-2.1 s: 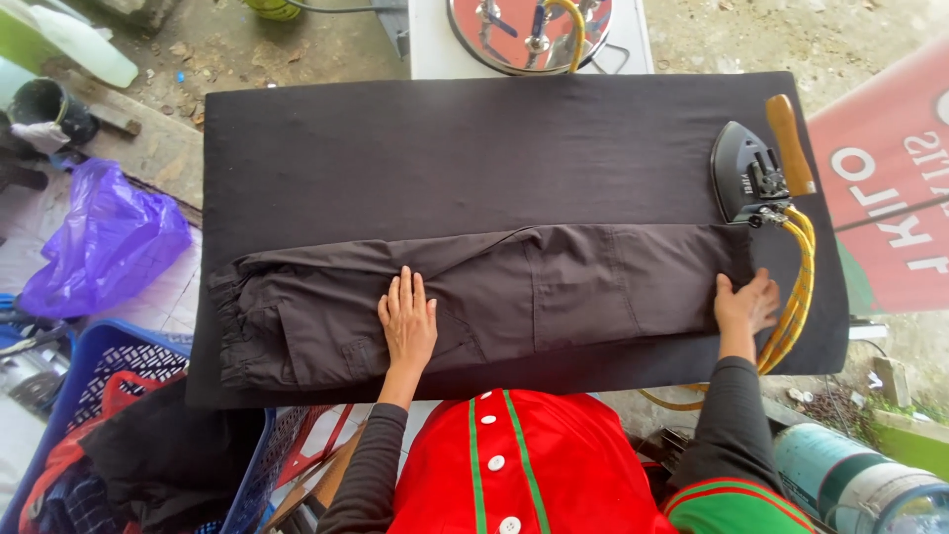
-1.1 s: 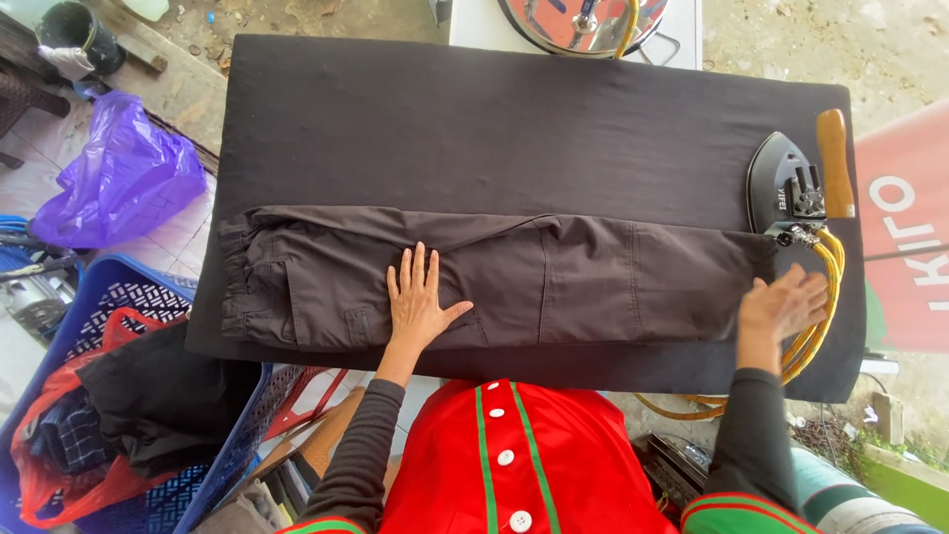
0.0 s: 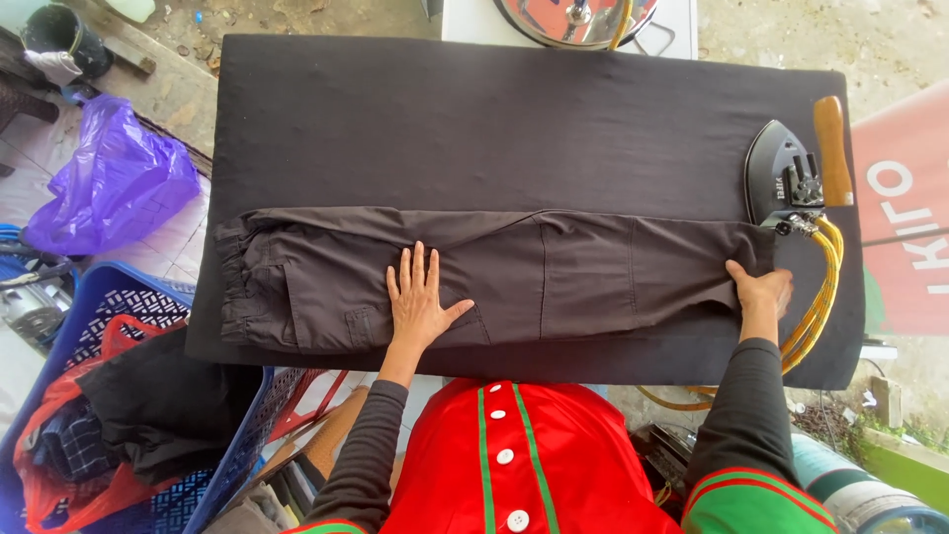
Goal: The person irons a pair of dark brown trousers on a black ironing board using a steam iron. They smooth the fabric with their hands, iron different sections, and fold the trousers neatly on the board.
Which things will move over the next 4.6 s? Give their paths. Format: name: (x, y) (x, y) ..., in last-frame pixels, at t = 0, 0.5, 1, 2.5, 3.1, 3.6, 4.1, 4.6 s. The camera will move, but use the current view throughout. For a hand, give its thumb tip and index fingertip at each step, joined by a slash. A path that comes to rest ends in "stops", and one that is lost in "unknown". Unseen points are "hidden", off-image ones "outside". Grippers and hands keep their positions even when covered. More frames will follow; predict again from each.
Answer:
dark brown trousers: (492, 276) (493, 276) (446, 276) (416, 277) (414, 275) (423, 271) (480, 274) (483, 277)
left hand: (473, 302)/(433, 249) (474, 304)/(435, 251) (466, 293)/(437, 250) (448, 266)/(434, 274) (437, 270)/(427, 276) (455, 292)/(440, 282) (505, 290)/(498, 278) (479, 288)/(474, 271)
right hand: (728, 263)/(779, 276) (757, 257)/(779, 273) (541, 249)/(561, 233) (596, 330)/(609, 304) (598, 343)/(613, 304) (603, 262)/(616, 267) (597, 265)/(615, 233) (509, 284)/(517, 249)

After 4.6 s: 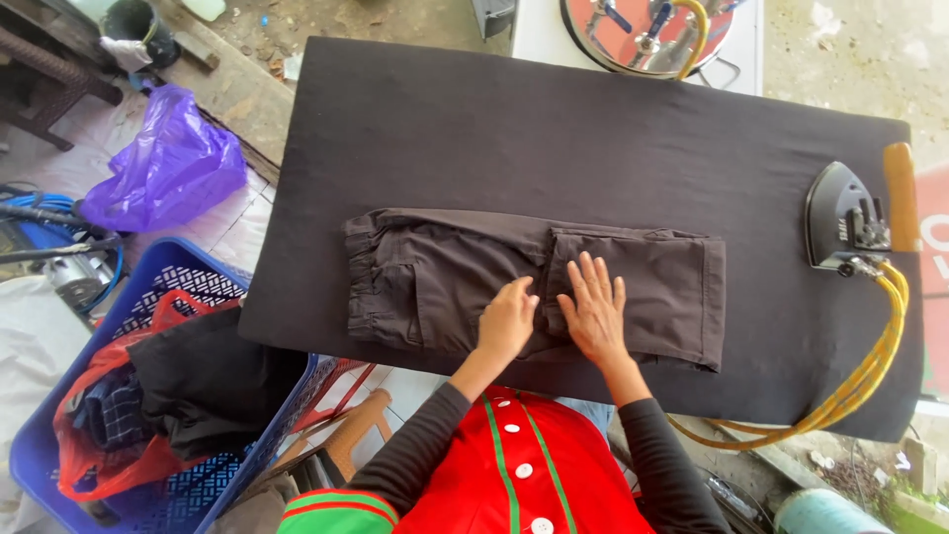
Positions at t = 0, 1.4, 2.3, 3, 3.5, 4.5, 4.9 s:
dark brown trousers: (534, 289) (526, 290) (524, 291) (524, 291) (525, 289) (637, 281) (648, 285)
left hand: (530, 300)/(525, 283) (367, 282)/(348, 284) (367, 280)/(347, 280) (367, 280)/(347, 281) (373, 279)/(371, 267) (652, 286)/(626, 238) (631, 312)/(637, 303)
right hand: (560, 298)/(571, 265) (542, 313)/(543, 270) (544, 311)/(539, 275) (543, 312)/(539, 275) (537, 307)/(537, 272) (646, 330)/(634, 303) (746, 330)/(746, 333)

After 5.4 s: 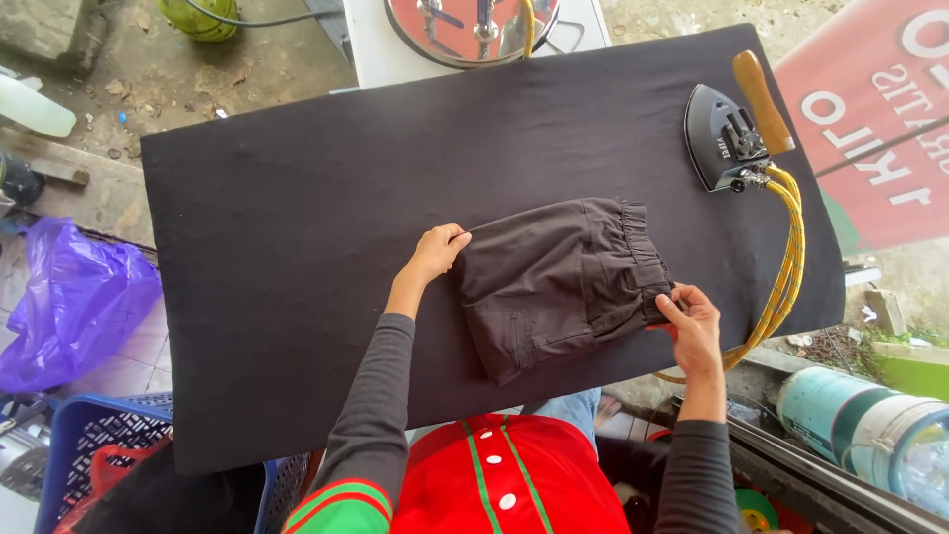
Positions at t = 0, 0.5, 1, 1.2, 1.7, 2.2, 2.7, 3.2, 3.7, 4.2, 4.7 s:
dark brown trousers: (560, 285) (548, 285) (557, 277) (561, 282) (556, 280) (554, 282) (590, 271) (624, 242) (625, 240) (619, 242) (614, 236)
left hand: (468, 235)/(468, 241) (462, 233)/(463, 241) (465, 230)/(465, 237) (464, 230)/(463, 238) (464, 308)/(467, 316) (474, 299)/(461, 303) (540, 336)/(539, 352) (566, 252)/(544, 236) (570, 261)/(558, 255) (548, 259)/(537, 262) (537, 272)/(533, 281)
right hand: (660, 295)/(672, 301) (588, 196)/(603, 209) (508, 361)/(489, 348) (501, 372)/(507, 375) (662, 303)/(669, 303) (653, 287)/(682, 286) (648, 217)/(654, 189) (621, 151)/(596, 132) (598, 159)/(585, 165) (585, 150)/(575, 144) (672, 183)/(684, 194)

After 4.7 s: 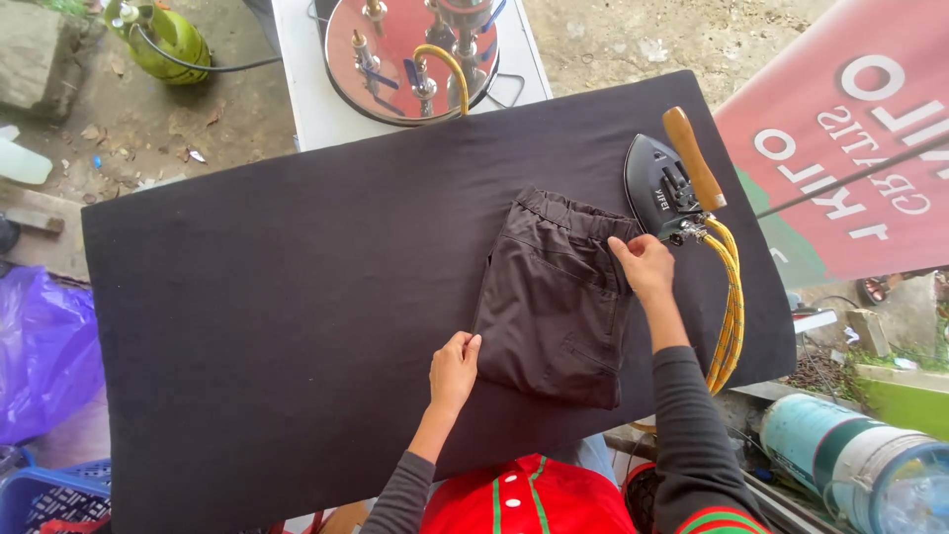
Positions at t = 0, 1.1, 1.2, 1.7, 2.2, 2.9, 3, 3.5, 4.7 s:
steam iron with wooden handle: (666, 184) (694, 305) (703, 325) (526, 310) (522, 304) (525, 373) (546, 378) (578, 324) (546, 296)
left hand: (477, 339)/(476, 347) (494, 389)/(486, 384) (491, 387)/(486, 378) (490, 390)/(490, 379) (493, 388)/(494, 380) (426, 416)/(428, 397) (424, 397)/(426, 381) (543, 222)/(546, 206) (493, 378)/(482, 380)
right hand: (616, 239)/(630, 248) (724, 309)/(728, 304) (734, 329)/(738, 324) (539, 306)/(546, 298) (531, 295)/(537, 286) (534, 363)/(541, 348) (568, 381)/(574, 365) (602, 327)/(607, 321) (561, 289)/(568, 279)

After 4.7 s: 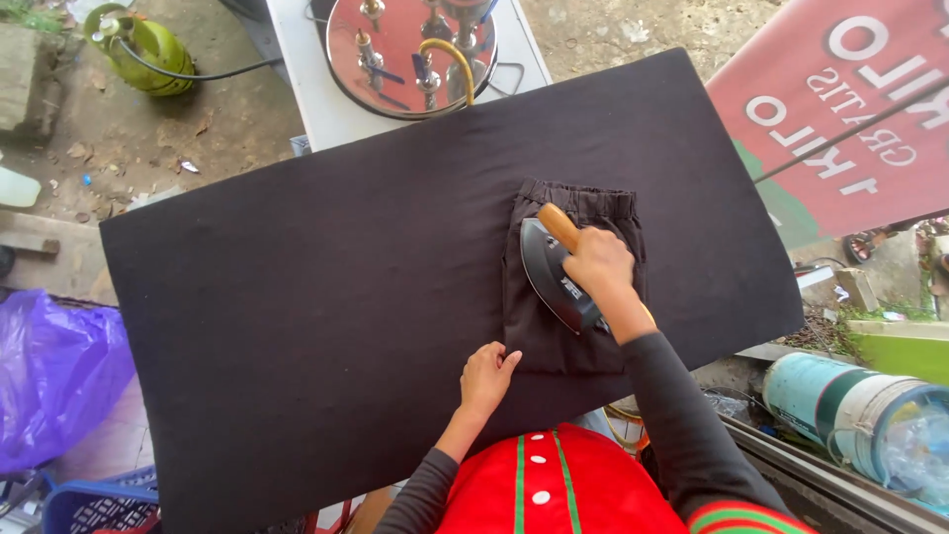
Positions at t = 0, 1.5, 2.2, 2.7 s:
dark brown trousers: (572, 282) (567, 287) (522, 339) (515, 344)
steam iron with wooden handle: (564, 270) (698, 258) stops
left hand: (518, 352)/(506, 356) (513, 354)/(500, 361) (466, 329)/(453, 306) (487, 342)/(474, 323)
right hand: (580, 261)/(584, 253) (711, 252)/(733, 213) (590, 283)/(603, 286) (550, 340)/(567, 341)

